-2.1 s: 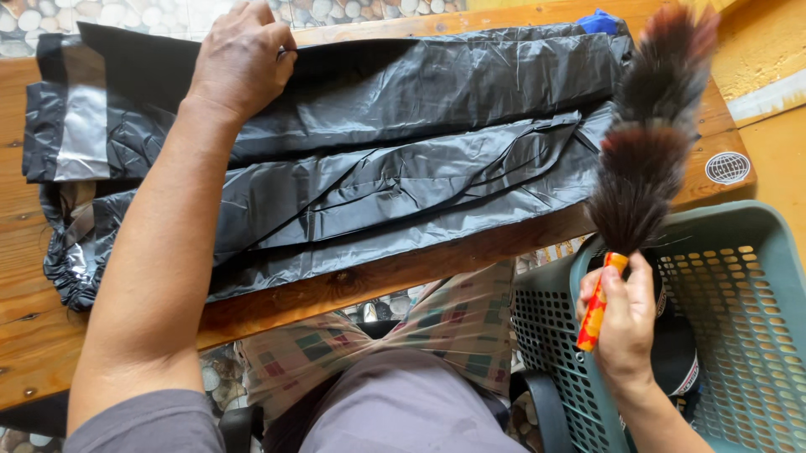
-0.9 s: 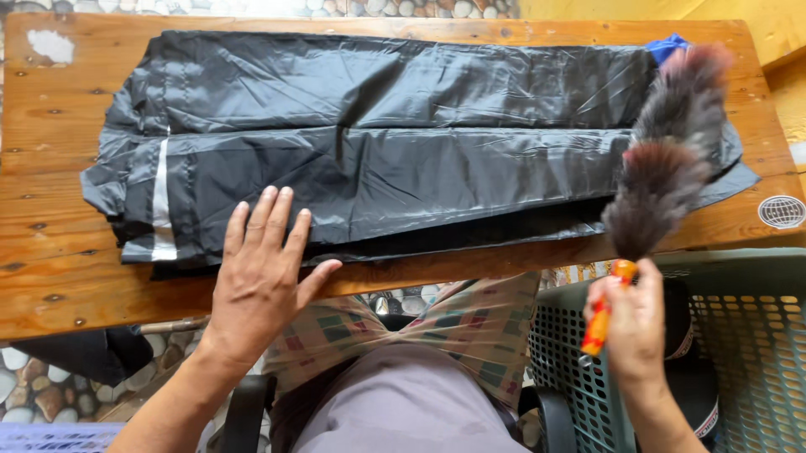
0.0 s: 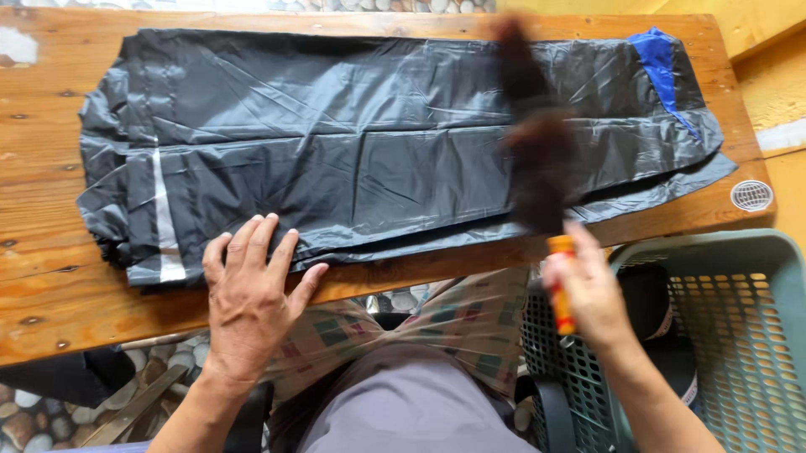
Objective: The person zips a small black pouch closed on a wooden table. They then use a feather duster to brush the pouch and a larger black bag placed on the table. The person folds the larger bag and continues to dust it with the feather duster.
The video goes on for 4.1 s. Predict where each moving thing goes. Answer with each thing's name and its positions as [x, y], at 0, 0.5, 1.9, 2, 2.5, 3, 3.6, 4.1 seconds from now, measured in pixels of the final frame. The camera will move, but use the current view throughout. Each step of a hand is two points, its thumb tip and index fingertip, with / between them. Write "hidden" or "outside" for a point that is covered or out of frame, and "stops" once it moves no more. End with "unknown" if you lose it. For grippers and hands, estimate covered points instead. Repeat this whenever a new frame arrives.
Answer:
feather duster with orange handle: [542, 170] [372, 212] [602, 159] [683, 168] [446, 171] [720, 150] [627, 171] [520, 167]
large black nylon bag with blue patch: [397, 148] [397, 148] [397, 148] [397, 148] [422, 146] [401, 140] [401, 145] [394, 149]
left hand: [323, 263]/[292, 235] [322, 265]/[284, 227] [276, 254]/[226, 216] [283, 253]/[228, 215] [322, 248]/[316, 214] [271, 58]/[254, 20] [241, 129]/[190, 80] [221, 132]/[183, 86]
right hand: [560, 261]/[571, 223] [458, 312]/[450, 258] [607, 234]/[609, 213] [641, 237]/[651, 224] [514, 310]/[511, 256] [655, 275]/[672, 228] [571, 246]/[589, 226] [545, 260]/[545, 230]

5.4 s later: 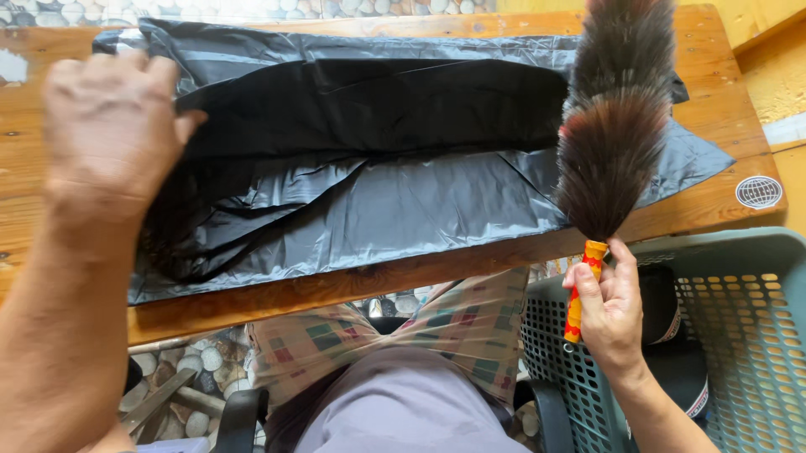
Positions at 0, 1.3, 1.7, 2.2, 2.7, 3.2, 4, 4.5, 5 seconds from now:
feather duster with orange handle: [608, 157] [370, 212] [491, 163] [467, 160] [327, 180] [718, 172] [588, 138] [635, 143] [551, 94]
large black nylon bag with blue patch: [403, 151] [387, 150] [380, 145] [383, 148] [383, 142] [383, 142] [390, 97] [376, 102] [376, 102]
left hand: [208, 120]/[159, 91] [215, 147]/[177, 109] [229, 225]/[228, 210] [197, 113]/[169, 88] [192, 124]/[178, 96] [313, 267]/[305, 196] [318, 92]/[294, 42] [242, 104]/[190, 52] [221, 115]/[174, 69]
right hand: [582, 272]/[603, 240] [449, 315]/[442, 263] [506, 270]/[515, 228] [480, 284]/[495, 233] [399, 294]/[389, 243] [675, 241]/[693, 226] [558, 269]/[580, 227] [598, 224]/[624, 195] [571, 187]/[579, 150]

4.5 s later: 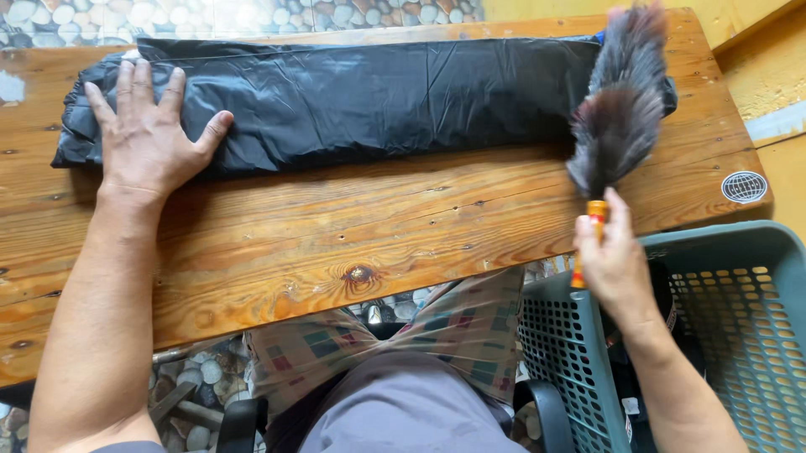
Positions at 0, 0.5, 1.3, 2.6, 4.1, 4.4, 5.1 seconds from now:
feather duster with orange handle: [613, 141] [531, 97] [682, 97] stops
left hand: [230, 117]/[178, 69] [210, 129]/[163, 86] [276, 109]/[235, 56] [168, 128]/[133, 90] [66, 125]/[31, 92] [289, 145]/[264, 101] [188, 154]/[158, 116]
right hand: [582, 221]/[607, 191] [554, 186]/[561, 150] [546, 96]/[567, 48] [546, 87]/[563, 62] [654, 83]/[665, 68] [456, 126]/[452, 86] [578, 78]/[577, 59]

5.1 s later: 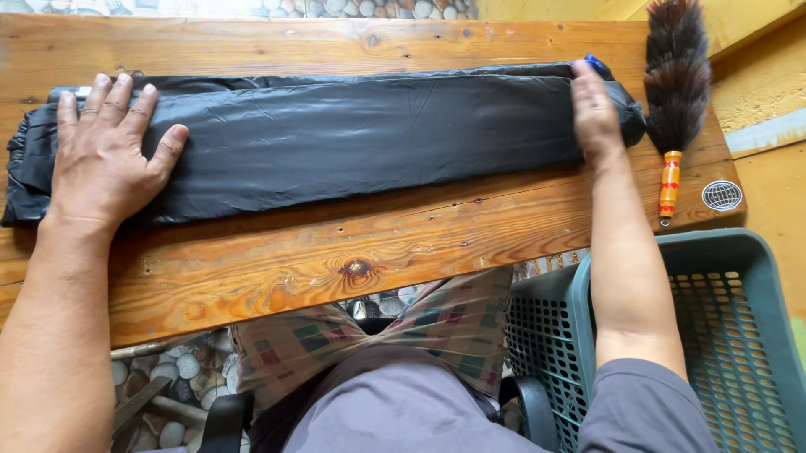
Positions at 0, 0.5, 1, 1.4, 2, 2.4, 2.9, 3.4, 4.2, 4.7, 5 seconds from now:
feather duster with orange handle: [676, 107] [676, 107] [673, 104] [420, 179] [273, 190] [664, 107] [671, 90] [671, 90] [671, 90] [677, 104] [648, 88]
large black nylon bag with blue patch: [340, 138] [340, 138] [340, 138] [340, 138] [340, 138] [340, 138] [340, 138] [376, 151] [374, 106] [366, 137] [352, 141]
left hand: [182, 133]/[150, 91] [111, 105]/[98, 73] [60, 112]/[34, 110] [84, 119]/[44, 110] [72, 121]/[47, 111] [85, 121]/[40, 111] [166, 125]/[127, 52] [199, 140]/[171, 99] [171, 149]/[193, 148] [173, 203]/[128, 152] [168, 208]/[115, 153]
right hand: [577, 80]/[576, 62] [684, 94]/[676, 94] [677, 158]/[683, 176] [447, 266]/[451, 249] [377, 277]/[370, 234] [654, 165]/[682, 141] [618, 109]/[630, 58] [543, 111]/[537, 78] [618, 125]/[615, 109] [672, 170]/[685, 169] [610, 186]/[602, 190]

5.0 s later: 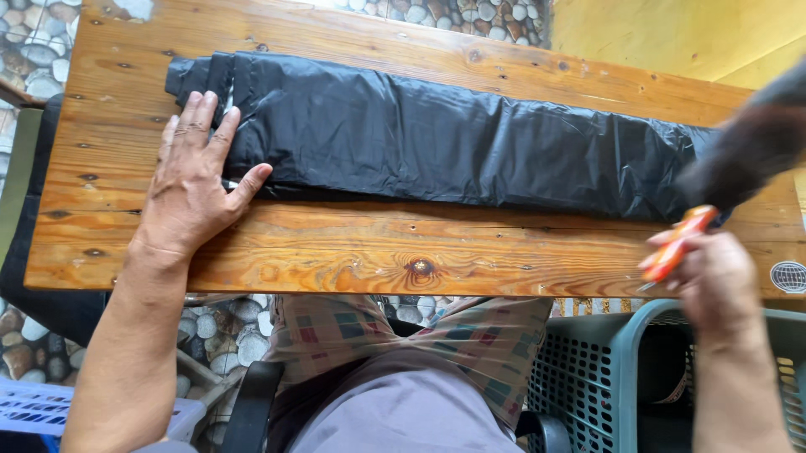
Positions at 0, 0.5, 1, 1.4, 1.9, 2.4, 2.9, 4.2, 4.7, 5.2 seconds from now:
feather duster with orange handle: [749, 151] [371, 166] [477, 186] [594, 210] [634, 165] [762, 167] [775, 172] stops
large black nylon bag with blue patch: [447, 145] [447, 145] [447, 145] [447, 145] [447, 145] [447, 145] [447, 145] [481, 144] [471, 140] [476, 151]
left hand: [267, 171]/[235, 111] [222, 147]/[188, 82] [264, 172]/[256, 135] [261, 158]/[247, 136] [265, 168]/[250, 141] [285, 204]/[281, 156] [253, 181]/[286, 156] [314, 168]/[325, 127] [297, 132]/[313, 116] [267, 150]/[257, 123]
right hand: [683, 241]/[672, 243] [408, 280]/[408, 225] [515, 287]/[514, 243] [561, 299]/[570, 268] [641, 254]/[645, 224] [745, 228]/[767, 216] [626, 234]/[642, 180] [448, 150]/[439, 140] [496, 162]/[491, 131] [617, 162]/[639, 140]

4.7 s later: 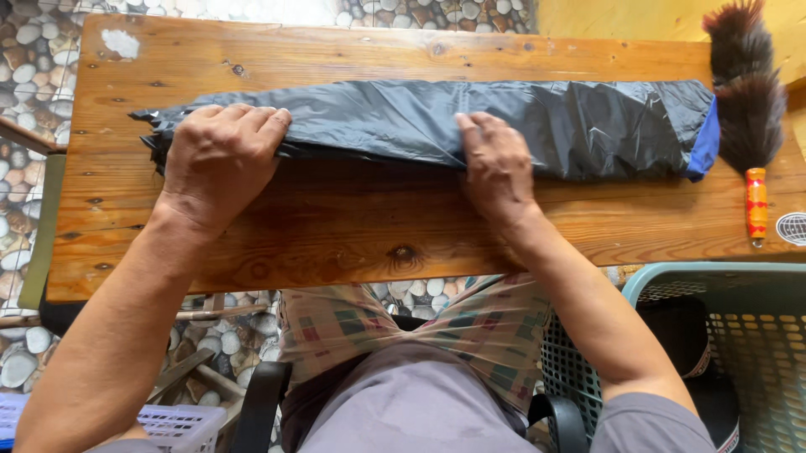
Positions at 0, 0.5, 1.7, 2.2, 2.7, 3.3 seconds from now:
large black nylon bag with blue patch: [428, 123] [418, 127] [404, 125] [387, 142] stops
left hand: [270, 138]/[282, 121] [240, 155]/[230, 132] [296, 124]/[275, 84] [212, 128]/[199, 95] stops
right hand: [469, 146]/[459, 116] [582, 129]/[598, 104] [601, 124]/[609, 102] [628, 131]/[629, 106] [478, 102]/[482, 64] [228, 154]/[227, 112]

